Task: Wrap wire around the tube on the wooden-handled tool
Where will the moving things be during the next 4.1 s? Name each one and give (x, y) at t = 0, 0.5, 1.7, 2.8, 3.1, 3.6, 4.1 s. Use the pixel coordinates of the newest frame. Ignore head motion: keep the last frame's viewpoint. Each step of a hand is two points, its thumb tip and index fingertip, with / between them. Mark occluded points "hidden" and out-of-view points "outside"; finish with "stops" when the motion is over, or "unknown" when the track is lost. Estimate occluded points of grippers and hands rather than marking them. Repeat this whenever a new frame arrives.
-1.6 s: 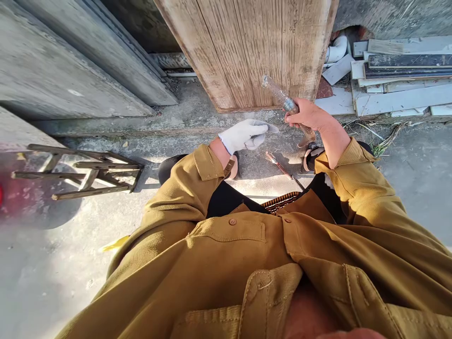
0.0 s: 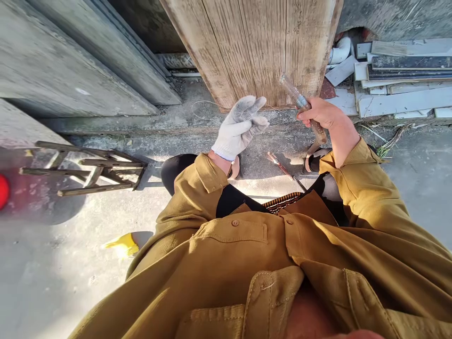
wooden-handled tool with tube: (308, 111) (306, 113) (297, 103) (313, 52) (281, 48) (298, 78) (301, 129)
thin metal wire: (280, 109) (271, 110) (266, 107) (275, 109) (272, 83) (281, 97) (286, 130)
left hand: (253, 117)/(253, 104) (246, 112)/(250, 113) (228, 85)/(232, 87) (252, 99)/(255, 125) (277, 89)/(279, 77) (268, 114)/(271, 117) (278, 126)/(281, 130)
right hand: (294, 120)/(301, 112) (290, 124)/(298, 115) (277, 112)/(289, 100) (283, 80)/(299, 52) (260, 78)/(271, 54) (275, 73)/(282, 83) (293, 129)/(292, 124)

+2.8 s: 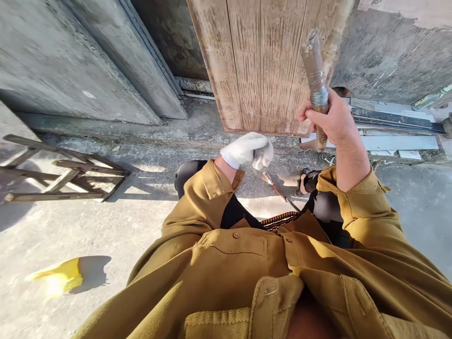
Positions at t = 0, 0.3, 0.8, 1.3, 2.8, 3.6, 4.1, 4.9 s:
wooden-handled tool with tube: (320, 102) (298, 96) (304, 116) (304, 153) (294, 122) (293, 137) (291, 138) (287, 136)
thin metal wire: (288, 135) (288, 116) (288, 127) (289, 153) (279, 130) (285, 140) (279, 138) (277, 136)
left hand: (272, 126)/(269, 146) (292, 121)/(292, 113) (276, 138)/(277, 142) (284, 149)/(285, 153) (272, 118)/(271, 121) (279, 147)/(281, 145) (276, 137)/(271, 146) (273, 127)/(271, 143)
right hand: (298, 116)/(310, 100) (280, 112)/(289, 98) (289, 110)/(290, 117) (299, 152)/(296, 148) (282, 132)/(283, 118) (286, 144)/(285, 135) (280, 145)/(282, 134) (277, 146)/(276, 131)

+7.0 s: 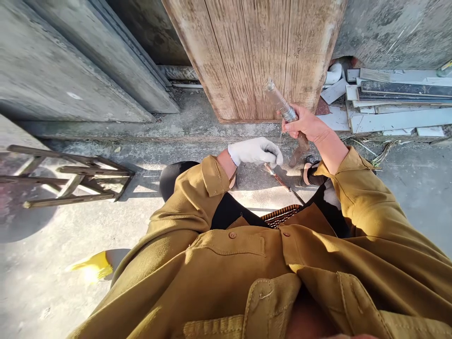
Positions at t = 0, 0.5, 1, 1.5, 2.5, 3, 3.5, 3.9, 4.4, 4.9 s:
wooden-handled tool with tube: (292, 119) (297, 119) (289, 127) (288, 124) (301, 115) (290, 105) (296, 98) (316, 96) (277, 105) (287, 98)
thin metal wire: (280, 137) (281, 134) (279, 132) (267, 123) (269, 119) (279, 108) (278, 106) (255, 101) (267, 111) (270, 103)
left hand: (275, 162)/(277, 164) (273, 151)/(269, 149) (277, 149)/(276, 147) (255, 111)/(262, 126) (227, 110)/(219, 82) (276, 123)/(278, 106) (261, 104)/(261, 101) (206, 95)/(203, 89) unknown
right hand: (277, 130)/(277, 112) (283, 129)/(283, 115) (274, 136)/(280, 122) (271, 133)/(275, 118) (284, 122)/(288, 111) (274, 119)/(276, 97) (281, 110)/(283, 89) (303, 105)/(310, 94) (267, 116)/(268, 100) (279, 108)/(279, 94)

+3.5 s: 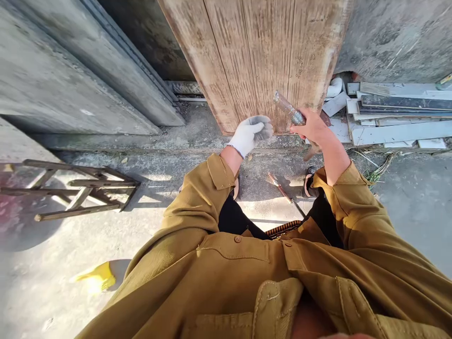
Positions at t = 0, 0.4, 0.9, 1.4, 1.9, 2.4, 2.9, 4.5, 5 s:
wooden-handled tool with tube: (299, 120) (317, 117) (280, 125) (289, 118) (291, 117) (302, 130) (300, 173) (306, 172) (315, 123)
thin metal wire: (281, 126) (258, 120) (270, 131) (274, 130) (281, 130) (282, 145) (281, 162) (290, 170) (299, 139)
left hand: (265, 124)/(264, 121) (212, 115)/(210, 110) unknown
right hand: (284, 131)/(286, 111) (305, 125)/(312, 115) (271, 135)/(271, 120) (282, 127)/(282, 113) (274, 127)/(281, 113) (290, 132)/(296, 128) (306, 178)/(298, 180) (306, 167)/(311, 162) (304, 124)/(312, 129)

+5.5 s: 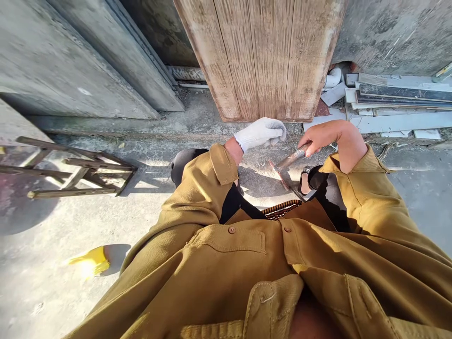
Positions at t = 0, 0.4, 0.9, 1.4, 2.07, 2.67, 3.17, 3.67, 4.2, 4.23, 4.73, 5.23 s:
wooden-handled tool with tube: (313, 97) (313, 98) (314, 92) (318, 90) (312, 93) (310, 122) (302, 133) (304, 106) (299, 139) (302, 130) (303, 116) (310, 109)
thin metal wire: (290, 145) (297, 112) (300, 113) (304, 115) (299, 116) (294, 128) (282, 127) (294, 120) (288, 136) (291, 130) (293, 126) (290, 116)
left hand: (285, 137)/(284, 141) (289, 131)/(287, 136) (290, 133)/(291, 139) (291, 138)/(296, 139) (296, 142)/(294, 144) (281, 140)/(286, 143) (269, 123)/(272, 126) (285, 138)/(287, 143) (281, 136)/(281, 138) (282, 135)/(282, 138) (285, 141)/(286, 145) (278, 130)/(280, 135)

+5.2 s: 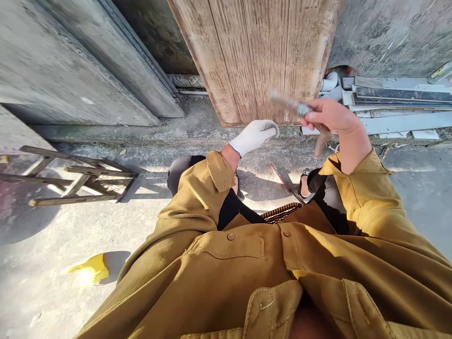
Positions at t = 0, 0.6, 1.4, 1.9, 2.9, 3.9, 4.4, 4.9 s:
wooden-handled tool with tube: (307, 112) (299, 140) (301, 116) (288, 143) (281, 152) (289, 132) (292, 124) (290, 116)
thin metal wire: (288, 120) (288, 140) (290, 128) (279, 138) (272, 147) hidden hidden (279, 122)
left hand: (276, 134)/(278, 138) (279, 143)/(280, 147) (282, 145)/(282, 150) (274, 137)/(274, 139) (268, 147)/(270, 151) unknown
right hand: (297, 121)/(303, 123) (296, 137)/(301, 133) (298, 125)/(305, 124) (288, 151)/(291, 145) (280, 152)/(290, 146) unknown

